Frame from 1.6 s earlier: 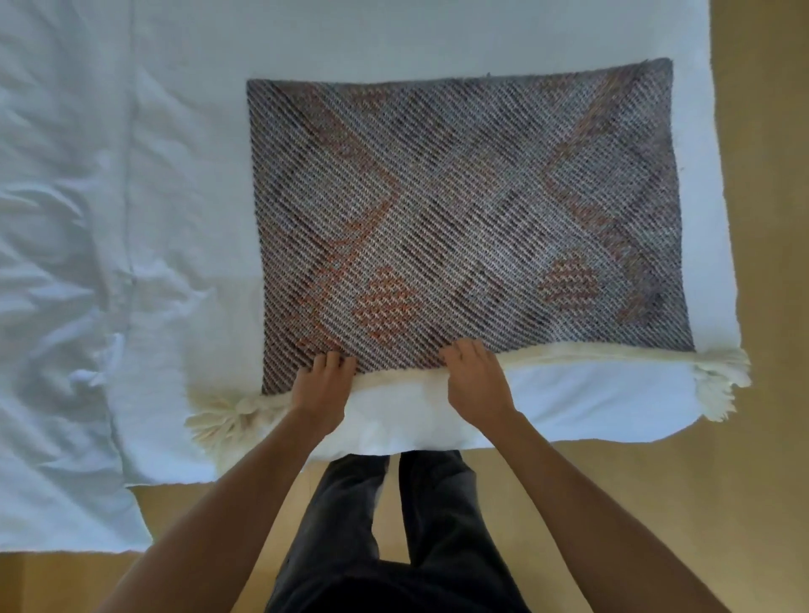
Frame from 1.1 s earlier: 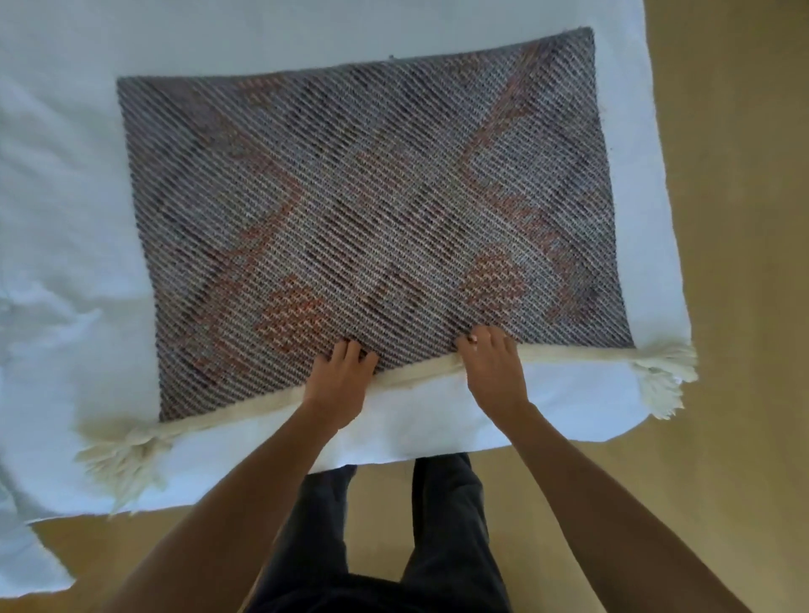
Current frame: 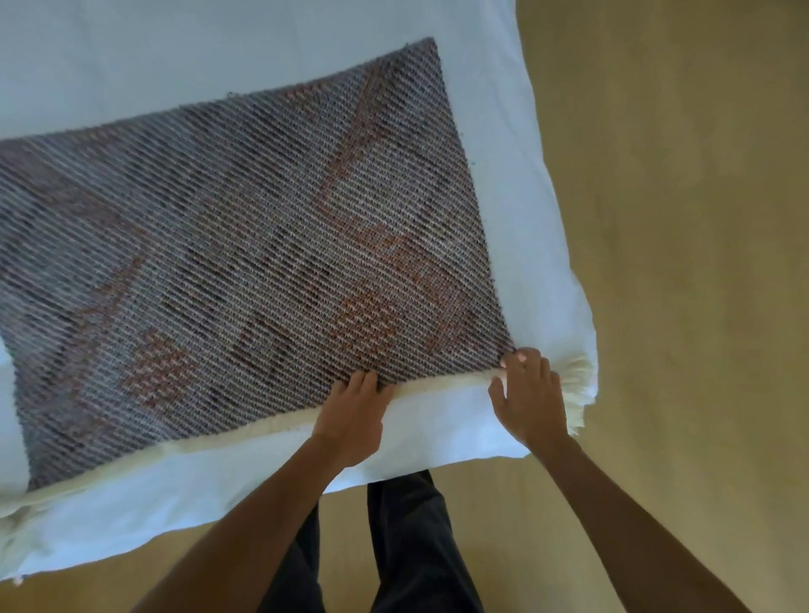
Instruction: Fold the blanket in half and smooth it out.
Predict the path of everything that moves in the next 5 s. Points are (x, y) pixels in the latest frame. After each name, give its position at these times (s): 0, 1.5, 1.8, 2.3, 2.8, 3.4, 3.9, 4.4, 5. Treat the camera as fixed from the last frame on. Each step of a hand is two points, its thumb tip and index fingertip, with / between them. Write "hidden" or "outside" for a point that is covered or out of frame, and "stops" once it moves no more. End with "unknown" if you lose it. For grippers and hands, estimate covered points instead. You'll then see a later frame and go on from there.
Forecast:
gray and rust woven blanket: (240, 259) (189, 267) (103, 295) (71, 301) (95, 295) (103, 296) (108, 299) (96, 310) (75, 306)
left hand: (376, 414)/(383, 390) (182, 238)/(183, 227) (60, 269)/(59, 265) outside (30, 387)/(27, 389) (26, 489)/(43, 470) (41, 499)/(53, 478) (11, 335)/(13, 333) (2, 315)/outside
right hand: (502, 385)/(511, 371) (176, 405)/(189, 387) (55, 437)/(68, 427) outside (37, 467)/(33, 442) (79, 458)/(79, 438) (83, 455)/(86, 436) (21, 304)/outside outside

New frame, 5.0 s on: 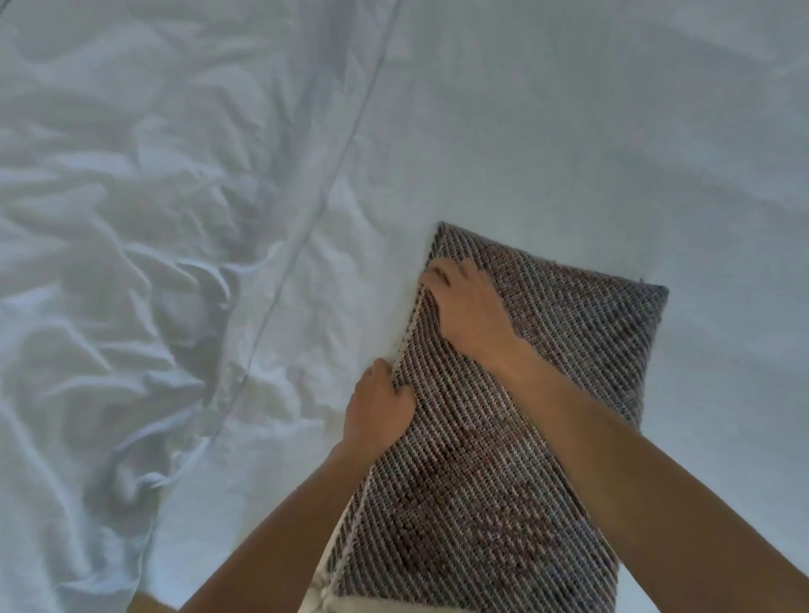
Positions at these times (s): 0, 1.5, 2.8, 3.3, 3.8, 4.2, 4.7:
gray and rust woven blanket: (506, 436) (494, 416) (504, 497) (486, 516) stops
left hand: (404, 384)/(400, 383) (488, 277)/(509, 231) (424, 505)/(451, 469) outside/(417, 595) (459, 541)/(454, 497) (455, 469)/(437, 411) (427, 458)/(406, 404)
right hand: (453, 303)/(427, 273) (603, 314)/(623, 263) (627, 576)/(637, 532) outside (552, 543)/(552, 520) (475, 479)/(503, 433) (550, 490)/(582, 452)

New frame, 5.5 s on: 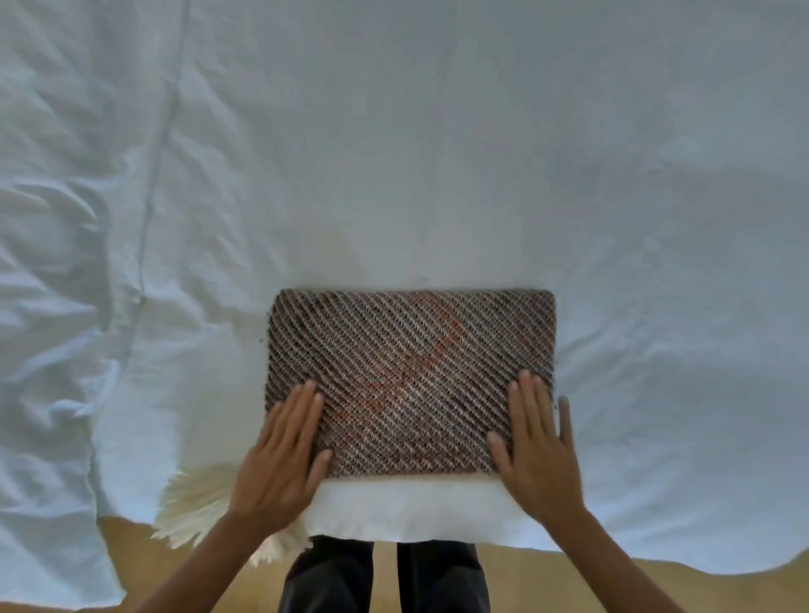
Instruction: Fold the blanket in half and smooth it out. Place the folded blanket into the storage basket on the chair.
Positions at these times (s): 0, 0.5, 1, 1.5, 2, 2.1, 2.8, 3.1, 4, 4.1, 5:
gray and rust woven blanket: (412, 382) (414, 380) (419, 392) (489, 512) outside outside outside outside outside outside outside
left hand: (331, 442)/(315, 390) (323, 371)/(276, 362) (331, 394)/(314, 383) (356, 477)/(330, 448) outside/(460, 511) outside/(516, 557) outside outside outside outside outside
right hand: (490, 425)/(514, 382) (504, 375)/(537, 357) (500, 394)/(522, 362) (649, 552)/(663, 493) outside outside outside outside outside outside outside

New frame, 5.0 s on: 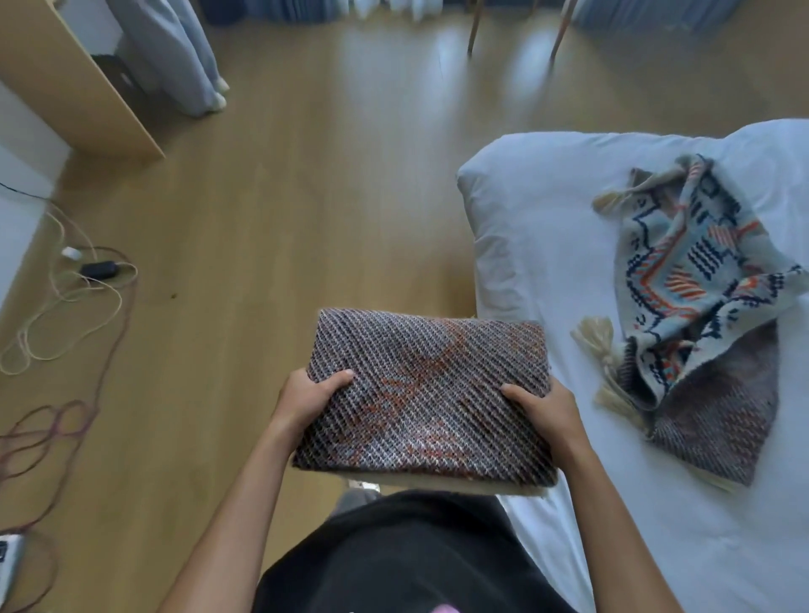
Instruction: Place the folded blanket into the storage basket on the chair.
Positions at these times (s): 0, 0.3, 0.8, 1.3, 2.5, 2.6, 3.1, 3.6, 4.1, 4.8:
gray and rust woven blanket: (427, 398) (424, 300) (441, 146) (447, 50) outside outside outside outside outside outside
left hand: (354, 373)/(343, 375) (362, 274)/(353, 279) (390, 126)/(382, 129) (407, 31)/(400, 39) outside outside outside outside outside outside
right hand: (500, 386)/(512, 375) (488, 293)/(505, 292) (494, 139)/(507, 147) (492, 43)/(503, 55) outside outside outside outside outside outside

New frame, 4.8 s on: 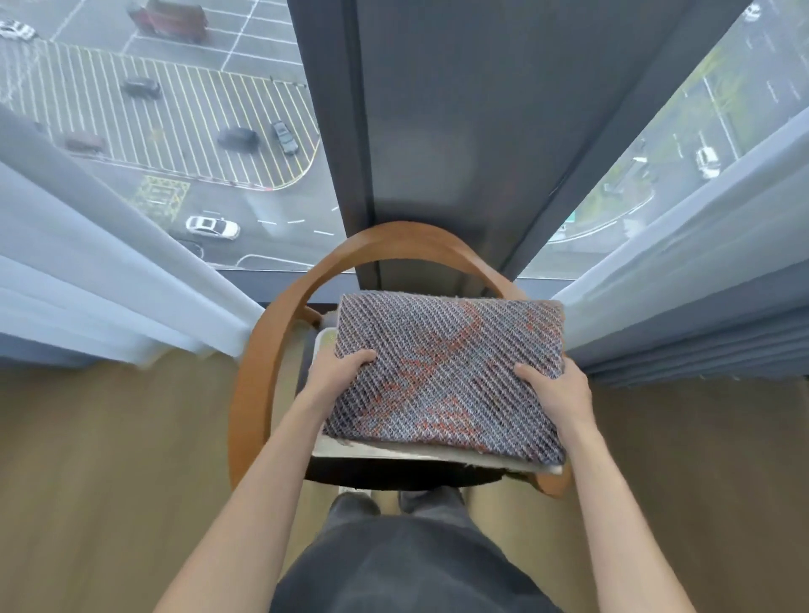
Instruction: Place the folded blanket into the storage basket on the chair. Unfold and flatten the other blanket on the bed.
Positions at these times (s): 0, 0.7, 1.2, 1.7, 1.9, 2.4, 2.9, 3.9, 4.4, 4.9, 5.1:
gray and rust woven blanket: (446, 378) (408, 386) stops
left hand: (374, 347)/(361, 340) (351, 382)/(342, 380) (341, 388)/(329, 375) (372, 386)/(358, 362) (369, 395)/(359, 369) (390, 379)/(381, 356) (366, 393)/(349, 368) (378, 424)/(381, 428) (420, 523)/(404, 530) outside outside
right hand: (514, 363)/(532, 358) (463, 383)/(477, 375) (459, 396)/(471, 383) (430, 388)/(440, 367) (429, 391)/(445, 370) (395, 380)/(404, 357) (428, 390)/(445, 368) (460, 440)/(456, 437) outside/(472, 612) outside outside

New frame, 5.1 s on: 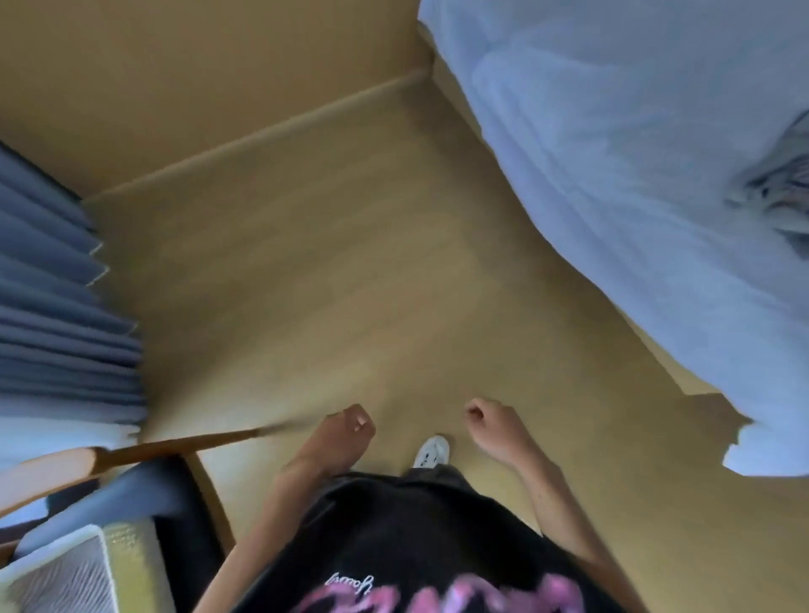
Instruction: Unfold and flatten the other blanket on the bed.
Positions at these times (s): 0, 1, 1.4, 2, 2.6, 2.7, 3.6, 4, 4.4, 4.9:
cream blanket with orange, blue and navy pattern: (781, 187) (781, 187) (781, 187) (781, 187) (781, 187) (781, 187) (781, 187) (781, 187) outside outside
left hand: (368, 419)/(372, 428) (688, 282)/(683, 289) outside outside outside outside outside outside outside outside/(799, 258)
right hand: (463, 410)/(457, 420) (740, 350)/(724, 354) outside outside outside outside outside outside outside outside

